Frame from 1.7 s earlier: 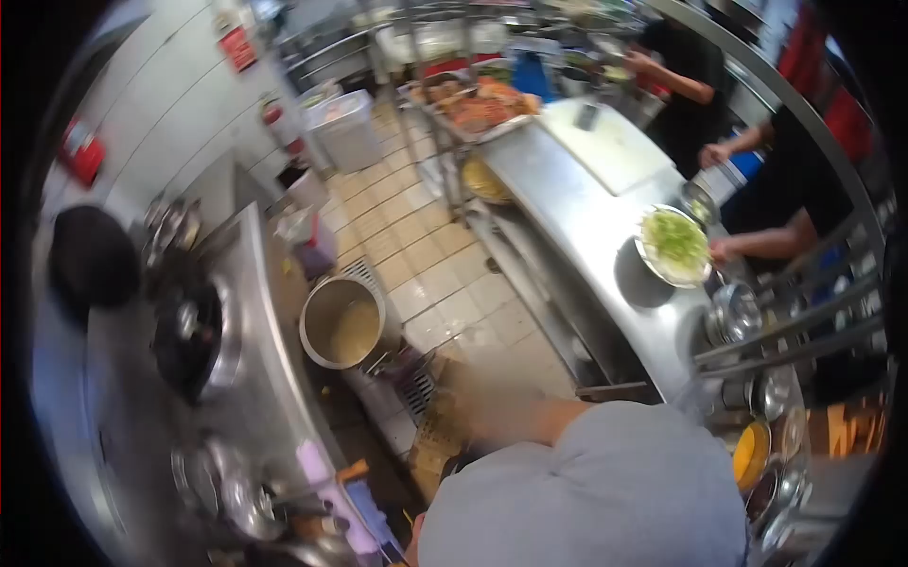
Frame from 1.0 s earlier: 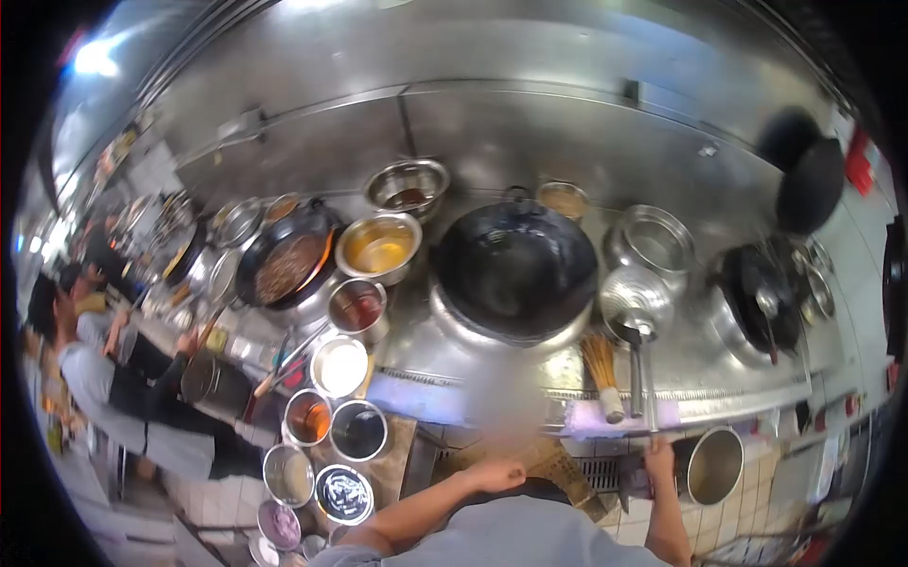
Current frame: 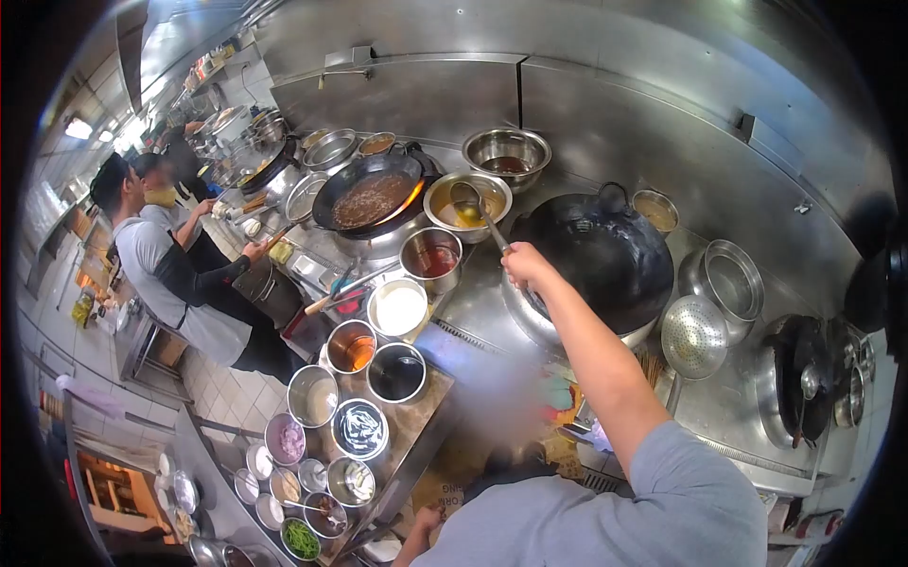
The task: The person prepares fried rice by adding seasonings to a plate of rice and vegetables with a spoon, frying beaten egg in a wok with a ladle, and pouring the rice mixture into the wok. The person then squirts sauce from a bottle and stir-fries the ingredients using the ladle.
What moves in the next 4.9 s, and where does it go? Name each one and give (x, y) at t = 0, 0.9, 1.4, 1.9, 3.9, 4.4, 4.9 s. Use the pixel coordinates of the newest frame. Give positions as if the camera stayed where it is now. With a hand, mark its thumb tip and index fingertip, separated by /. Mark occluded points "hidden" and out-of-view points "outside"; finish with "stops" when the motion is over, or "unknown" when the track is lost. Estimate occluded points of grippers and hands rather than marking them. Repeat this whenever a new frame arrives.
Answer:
long steel ladle with wooden handle: (492, 230) (660, 308) (657, 298) (537, 225) (650, 301) (391, 558) outside
left hand: (442, 505)/(442, 510) (465, 469)/(462, 470) (463, 471)/(460, 472) (448, 491)/(442, 494) outside outside outside
right hand: (504, 257)/(504, 257) (643, 374)/(647, 364) (653, 358)/(654, 346) (546, 280)/(550, 261) (653, 341)/(652, 331) (461, 556)/(438, 565) outside

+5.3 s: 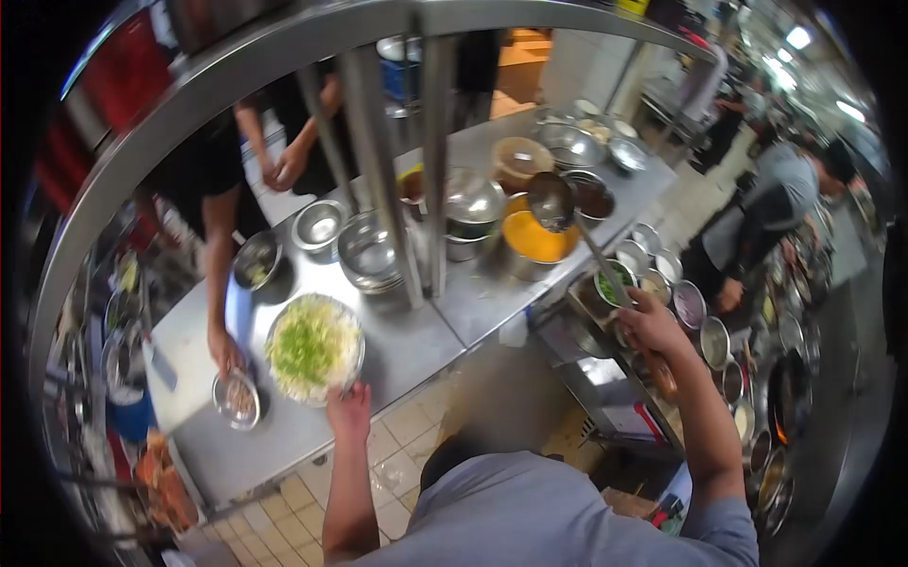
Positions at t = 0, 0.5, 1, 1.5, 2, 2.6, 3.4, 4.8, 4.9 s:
long steel ladle with wooden handle: (597, 258) (602, 257) (609, 265) (573, 272) (588, 278) (612, 314) outside stops
plate of rice and chopped vegetables: (315, 349) (370, 350) (375, 350) (382, 354) (448, 348) (508, 321) (703, 484) (619, 351) (602, 338)
left hand: (335, 384)/(341, 376) (327, 404)/(338, 394) (389, 409)/(391, 395) (381, 403)/(385, 396) (424, 397)/(430, 393) (474, 355)/(476, 350) (672, 483)/(673, 476) (571, 379)/(574, 375) (555, 370)/(558, 363)
right hand: (621, 310)/(618, 296) (624, 306)/(621, 289) (630, 311)/(632, 295) (599, 292)/(593, 298) (626, 299)/(613, 300) (658, 359)/(647, 348) outside (730, 436)/(725, 436) (712, 375)/(706, 378)

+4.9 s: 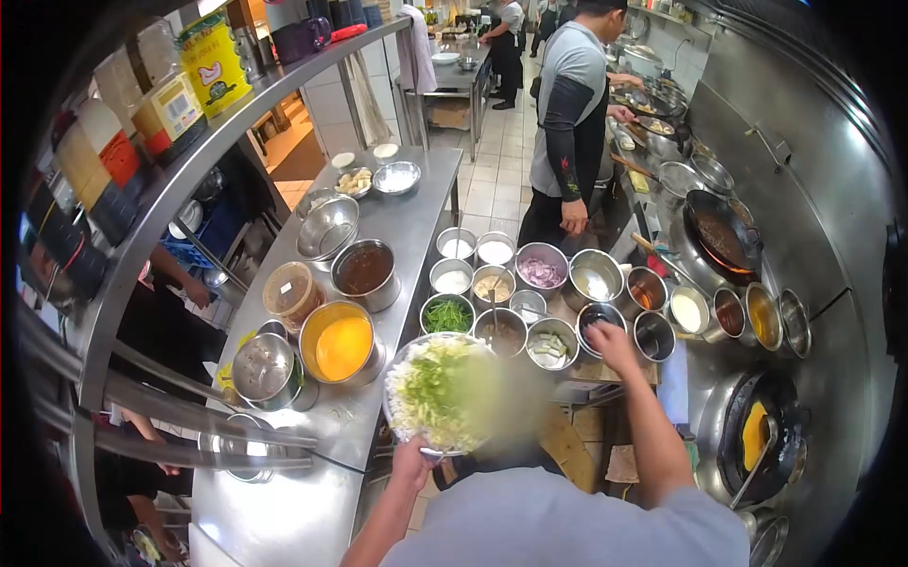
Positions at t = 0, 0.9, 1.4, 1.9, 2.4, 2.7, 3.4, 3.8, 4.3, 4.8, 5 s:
plate of rice and chopped vegetables: (444, 393) (416, 361) (427, 355) (426, 332) (439, 310) (429, 345) (432, 361) (428, 338) (445, 321) (448, 335) (443, 339)
small metal seasoning spoon: (494, 299) (519, 268) (503, 276) (510, 269) (496, 238) (467, 264) (461, 280) (468, 262) (515, 228) (484, 232) (464, 241)
left hand: (425, 443)/(430, 430) (419, 405)/(419, 394) (424, 396)/(427, 388) (423, 370)/(421, 365) (434, 354)/(437, 345) (431, 387)/(431, 375) (433, 403)/(436, 396) (428, 381)/(431, 377) (442, 364)/(446, 354) (444, 378)/(451, 371) (442, 383)/(449, 377)
right hand: (594, 329)/(595, 332) (523, 267)/(520, 265) (508, 274)/(507, 273) (519, 259)/(515, 261) (507, 233)/(503, 233) (475, 258)/(472, 257) (468, 272)/(466, 273) (488, 248)/(484, 250) (523, 224)/(521, 224) (499, 227)/(496, 226) (473, 237)/(471, 236)

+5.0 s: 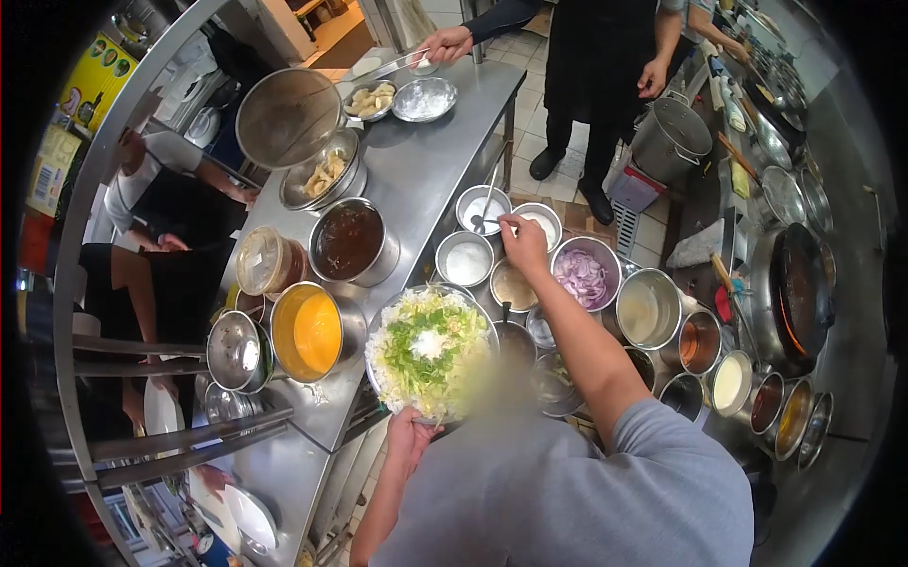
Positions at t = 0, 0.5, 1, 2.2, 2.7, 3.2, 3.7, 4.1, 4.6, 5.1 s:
plate of rice and chopped vegetables: (431, 353) (419, 359) (422, 354) (431, 323) (429, 324) (455, 310) (350, 461) (312, 472) (272, 480) hidden
small metal seasoning spoon: (494, 221) (504, 208) (506, 209) (498, 213) (502, 214) (495, 270) (486, 335) (486, 335) hidden hidden
left hand: (416, 410)/(427, 401) (407, 416)/(414, 408) (407, 410)/(415, 397) (411, 379)/(420, 366) (411, 379)/(419, 365) (429, 375)/(440, 358) (353, 503)/(354, 486) (334, 508)/(334, 500) (300, 502)/(300, 492) (397, 466)/(401, 464)
right hand: (505, 223)/(503, 219) (513, 204)/(513, 204) (520, 206)/(520, 207) (511, 208)/(511, 208) (526, 210)/(522, 210) (579, 281)/(587, 269) (541, 384)/(542, 372) (495, 392)/(493, 381) (521, 442)/(519, 436) (564, 513)/(565, 510)

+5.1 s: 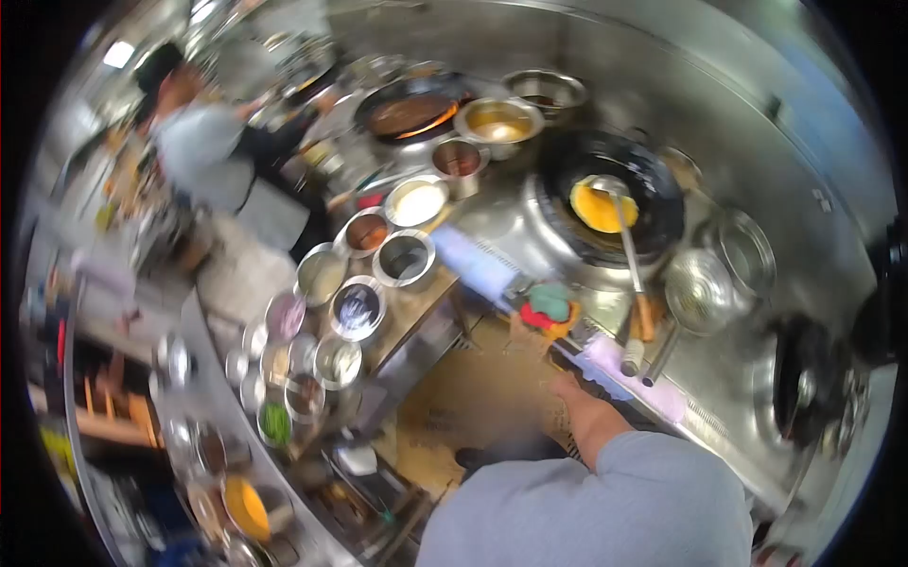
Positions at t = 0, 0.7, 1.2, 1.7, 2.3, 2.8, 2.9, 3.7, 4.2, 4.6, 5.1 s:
light orange cloth: (526, 339) hidden hidden (514, 360) (502, 355) (494, 367) (493, 364) hidden hidden hidden hidden
left hand: (420, 530)/(421, 526) (416, 450)/(417, 447) (395, 385)/(397, 382) (515, 347)/(518, 341) (468, 390)/(465, 389) (474, 397)/(472, 388) (466, 393)/(465, 385) (442, 431)/(440, 428) (446, 426)/(446, 429) (449, 433)/(444, 431) (453, 424)/(448, 420)
right hand: (549, 388)/(551, 386) (562, 372)/(557, 350) (531, 379)/(534, 378) (508, 378)/(505, 374) (561, 476)/(562, 471) (547, 486)/(547, 485) (557, 483)/(555, 480) (552, 480)/(549, 484) (549, 482)/(548, 484) (545, 487)/(547, 485) (559, 483)/(556, 486)

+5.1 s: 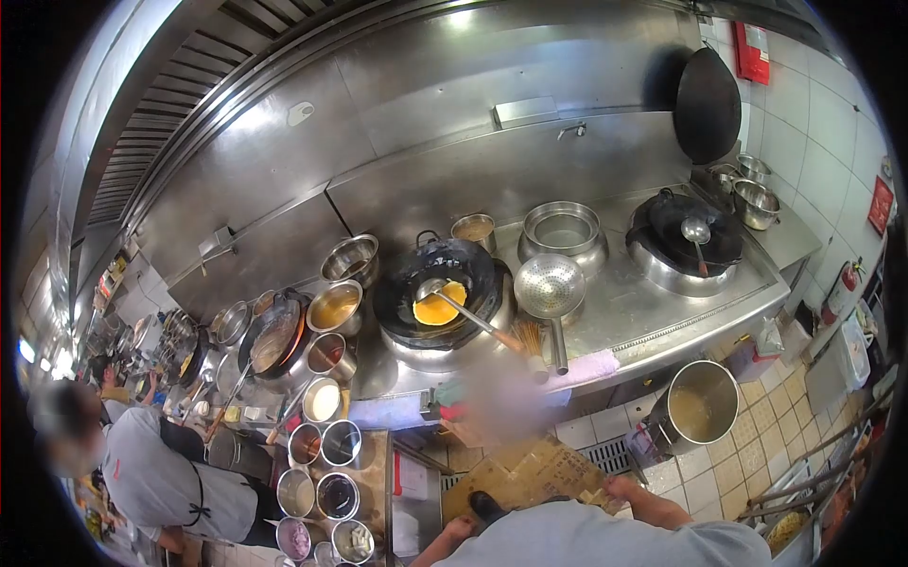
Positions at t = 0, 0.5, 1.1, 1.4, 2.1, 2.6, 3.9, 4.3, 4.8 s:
left hand: (478, 524)/(474, 525) (477, 524)/(476, 526) (477, 528)/(478, 532) (480, 536)/(478, 536) (480, 534)/(478, 534) (479, 539)/(480, 535) (479, 535)/(479, 532) (498, 521)/(498, 523) (459, 542)/(471, 545)
right hand: (600, 487)/(601, 491) (606, 488)/(614, 488) (603, 491)/(603, 488) (600, 498)/(598, 492) (603, 495)/(601, 490) (602, 487)/(600, 489) (598, 486)/(600, 489) (606, 489)/(607, 486) (495, 347)/(495, 335)

